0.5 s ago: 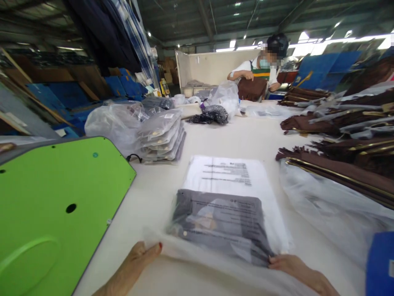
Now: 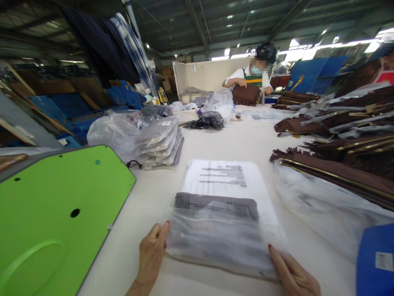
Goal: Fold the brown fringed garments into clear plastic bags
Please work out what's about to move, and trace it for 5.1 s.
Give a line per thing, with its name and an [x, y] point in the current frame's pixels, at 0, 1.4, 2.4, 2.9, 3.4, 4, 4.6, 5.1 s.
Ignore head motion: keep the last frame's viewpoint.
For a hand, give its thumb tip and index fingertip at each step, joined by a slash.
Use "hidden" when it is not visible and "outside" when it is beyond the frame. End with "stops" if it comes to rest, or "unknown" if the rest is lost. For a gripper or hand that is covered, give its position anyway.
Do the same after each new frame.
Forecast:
brown fringed garment in clear plastic bag: [217, 233] [212, 224] [206, 215] [207, 215] [214, 226] [218, 231] [219, 230] [216, 228]
left hand: [168, 225]/[161, 243] [218, 223]/[221, 206] [215, 225]/[220, 212] [215, 225]/[220, 212] [220, 223]/[222, 206] stops
right hand: [273, 262]/[267, 252] [282, 245]/[281, 247] outside outside [318, 295]/outside [246, 223]/[251, 228] [241, 213]/[247, 209] [232, 244]/[232, 224]

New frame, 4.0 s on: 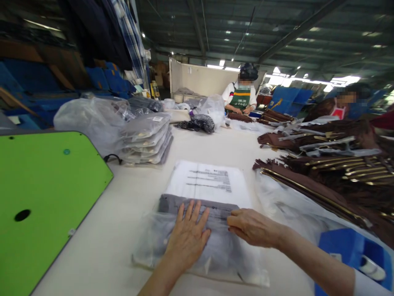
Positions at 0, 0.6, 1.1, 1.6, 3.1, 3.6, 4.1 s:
brown fringed garment in clear plastic bag: [200, 236] [200, 235] [199, 234] [199, 236] hidden hidden [193, 239]
left hand: [206, 230]/[209, 210] [205, 230]/[209, 210] [206, 229]/[208, 210] [164, 220]/[169, 201] unknown
right hand: [231, 228]/[234, 233] [224, 218]/[230, 214] [215, 251]/[216, 230] [213, 253]/[214, 231] outside outside [212, 267]/[217, 279]

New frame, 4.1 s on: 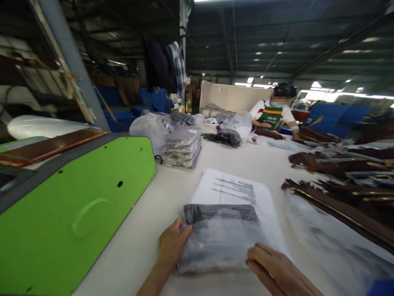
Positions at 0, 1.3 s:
right hand: [244, 253]/[247, 266] [202, 225]/[204, 216]

